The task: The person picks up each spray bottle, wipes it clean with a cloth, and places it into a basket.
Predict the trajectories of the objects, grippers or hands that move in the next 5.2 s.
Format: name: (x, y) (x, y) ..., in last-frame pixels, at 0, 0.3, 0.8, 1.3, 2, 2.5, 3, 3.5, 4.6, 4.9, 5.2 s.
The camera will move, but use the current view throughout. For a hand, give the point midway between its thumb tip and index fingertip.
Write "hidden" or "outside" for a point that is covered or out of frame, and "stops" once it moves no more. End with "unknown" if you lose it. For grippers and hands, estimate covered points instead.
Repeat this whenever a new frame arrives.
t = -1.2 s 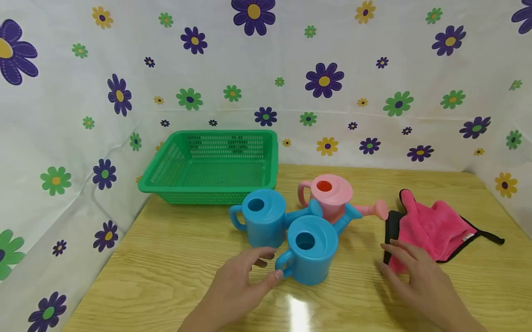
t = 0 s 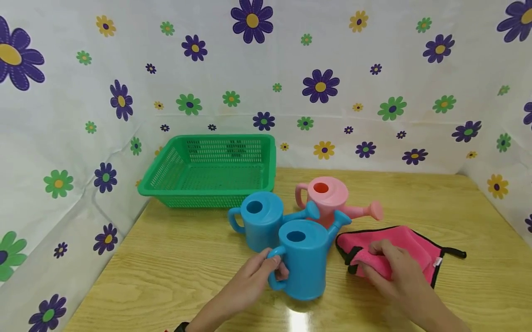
blue toy watering can: (304, 261) (305, 262) (305, 262) (306, 262) (312, 260) (308, 254) (314, 251) (321, 247) (319, 250) (325, 247) (327, 242)
pink cloth with black trim: (397, 255) (385, 272) (381, 272) (381, 271) (363, 283) (361, 282) (367, 286) (368, 281) (363, 284) (367, 286) (371, 283)
left hand: (274, 256) (275, 259) (274, 260) (276, 260) (286, 250) (277, 234) (281, 233) (286, 231) (288, 230) (288, 227) (288, 224)
right hand: (352, 256) (334, 254) (328, 260) (327, 263) (312, 239) (303, 237) (310, 235) (329, 222) (318, 235) (316, 250) (316, 268)

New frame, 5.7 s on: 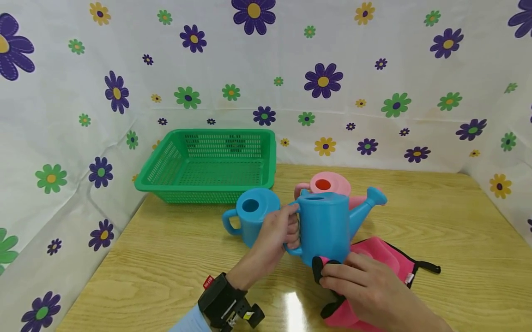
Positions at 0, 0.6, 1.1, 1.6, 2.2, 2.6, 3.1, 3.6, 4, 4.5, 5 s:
blue toy watering can: (324, 230) (323, 230) (322, 239) (322, 248) (321, 253) (322, 252) (329, 240) (326, 236) (305, 240) (289, 235) (306, 245)
pink cloth with black trim: (374, 279) (374, 278) (372, 281) (370, 286) (368, 287) (368, 286) (369, 282) (368, 283) (361, 287) (360, 286) (361, 280)
blue toy watering can: (258, 216) (258, 216) (258, 216) (258, 216) (258, 216) (258, 216) (258, 216) (258, 216) (247, 217) (227, 218) (228, 219)
left hand: (281, 214) (278, 214) (280, 220) (280, 228) (279, 231) (280, 229) (290, 222) (286, 219) (265, 225) (249, 223) (268, 226)
right hand: (315, 282) (312, 283) (313, 274) (319, 256) (333, 239) (333, 236) (337, 227) (331, 233) (319, 237) (314, 238) (311, 229)

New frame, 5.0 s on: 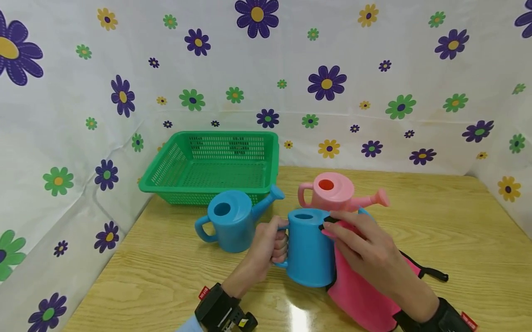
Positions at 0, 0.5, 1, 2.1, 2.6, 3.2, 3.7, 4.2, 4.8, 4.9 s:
blue toy watering can: (310, 248) (305, 238) (305, 222) (309, 244) (311, 247) (308, 250) (306, 249) (306, 235) stops
pink cloth with black trim: (366, 284) (366, 287) (369, 283) (365, 285) (368, 286) (365, 285) (365, 285) (374, 279) (373, 274) (373, 274)
left hand: (271, 228) (266, 222) (262, 207) (268, 224) (270, 225) (268, 226) (267, 227) (265, 218) stops
right hand: (315, 232) (307, 249) (308, 261) (315, 240) (318, 235) (317, 231) (311, 238) (309, 255) (310, 273) (310, 275)

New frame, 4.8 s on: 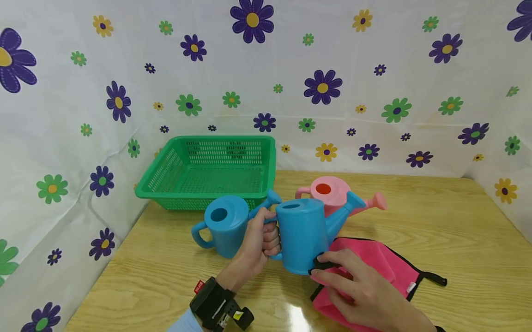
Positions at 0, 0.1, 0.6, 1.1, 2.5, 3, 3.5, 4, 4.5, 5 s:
blue toy watering can: (303, 237) (303, 237) (303, 239) (308, 249) (307, 244) (303, 234) (302, 233) (303, 235) (309, 243) (309, 245)
left hand: (261, 221) (261, 221) (261, 223) (266, 229) (264, 227) (258, 222) (258, 222) (259, 224) (265, 229) (266, 231)
right hand: (307, 279) (307, 280) (310, 272) (318, 253) (321, 252) (316, 264) (321, 269) (321, 266) (324, 250) (323, 245)

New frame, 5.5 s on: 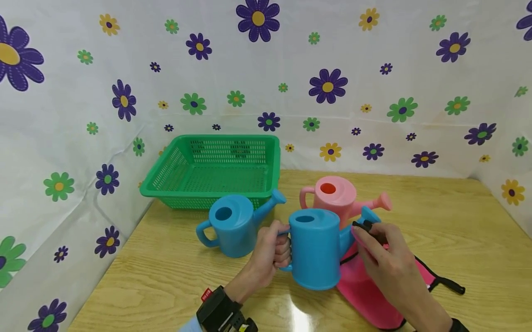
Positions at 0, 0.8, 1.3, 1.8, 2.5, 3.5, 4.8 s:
blue toy watering can: (315, 249) (315, 249) (317, 249) (316, 248) (310, 233) (308, 201) (307, 196)
pink cloth with black trim: (378, 282) (380, 275) (381, 274) (381, 273) (387, 273) (361, 260) (368, 270)
left hand: (273, 233) (272, 232) (273, 232) (271, 232) (266, 224) (267, 208) (263, 203)
right hand: (341, 234) (358, 221) (354, 222) (348, 225) (330, 244) (335, 213) (307, 243)

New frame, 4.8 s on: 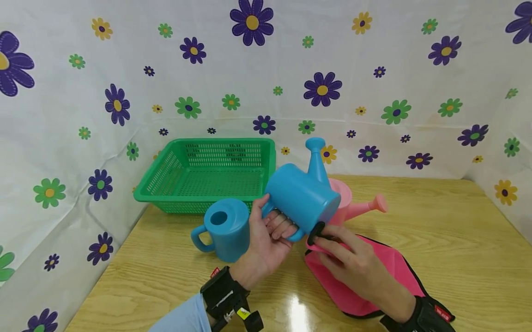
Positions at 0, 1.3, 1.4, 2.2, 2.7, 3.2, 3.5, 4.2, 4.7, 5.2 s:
blue toy watering can: (303, 198) (303, 206) (303, 206) (304, 206) (304, 206) (302, 205) (302, 204) (305, 207) stops
pink cloth with black trim: (364, 273) (352, 258) (351, 258) (351, 262) (355, 267) (364, 275) stops
right hand: (303, 246) (331, 214) (332, 213) (330, 218) (326, 223) (313, 238) (308, 244) (303, 255) (309, 249) (321, 240)

